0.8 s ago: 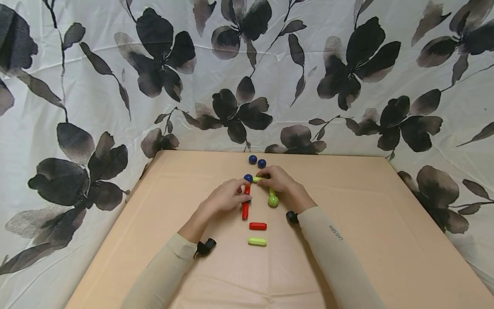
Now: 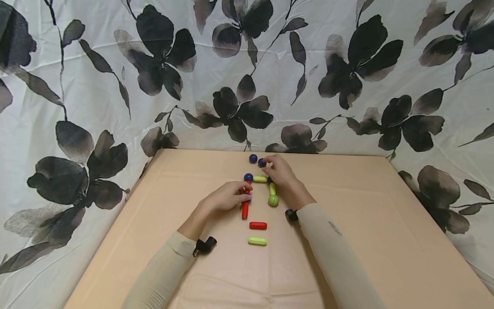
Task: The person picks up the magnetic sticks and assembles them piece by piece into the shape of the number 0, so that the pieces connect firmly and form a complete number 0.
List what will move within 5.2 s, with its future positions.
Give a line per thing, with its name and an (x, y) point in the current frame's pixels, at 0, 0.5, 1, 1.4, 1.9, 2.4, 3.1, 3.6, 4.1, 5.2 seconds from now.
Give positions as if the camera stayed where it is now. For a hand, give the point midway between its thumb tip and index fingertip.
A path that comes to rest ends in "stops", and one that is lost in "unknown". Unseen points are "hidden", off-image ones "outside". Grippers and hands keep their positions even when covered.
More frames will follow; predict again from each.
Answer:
blue magnetic ball: (262, 162) (262, 163) (259, 158) (255, 179) (255, 209) (250, 218) (247, 221) stops
right hand: (261, 166) (257, 162) (255, 157) (252, 179) (252, 211) (248, 222) (243, 224) stops

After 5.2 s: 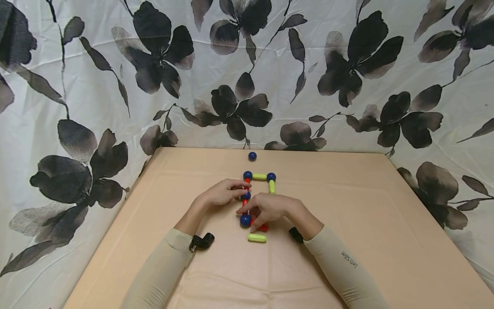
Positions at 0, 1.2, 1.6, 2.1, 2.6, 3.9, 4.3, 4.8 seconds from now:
right hand: (242, 225) (242, 222) (243, 224) (243, 225) (246, 223) (246, 159) (249, 160) (251, 162)

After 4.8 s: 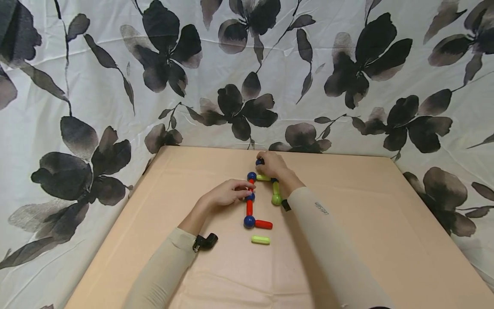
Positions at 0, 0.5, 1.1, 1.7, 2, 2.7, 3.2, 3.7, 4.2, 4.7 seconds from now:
blue magnetic ball: (260, 162) (268, 176) (279, 225) hidden hidden hidden (280, 226) stops
lime green magnetic stick: (260, 240) (260, 240) (260, 240) (260, 240) (260, 240) (260, 240) (260, 240) (260, 240) (261, 244) (269, 212)
right hand: (256, 162) (263, 177) (274, 230) (270, 229) (268, 230) (268, 230) (268, 231) (265, 226) (257, 250) (263, 214)

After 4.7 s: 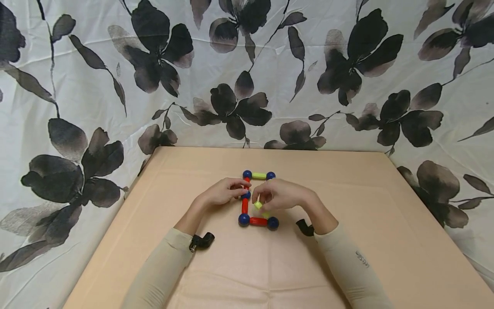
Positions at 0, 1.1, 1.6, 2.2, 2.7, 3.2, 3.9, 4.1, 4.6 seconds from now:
lime green magnetic stick: (262, 210) (275, 208) stops
right hand: (255, 211) (269, 208) (267, 210) (268, 210) (269, 214) (268, 215) (264, 198) stops

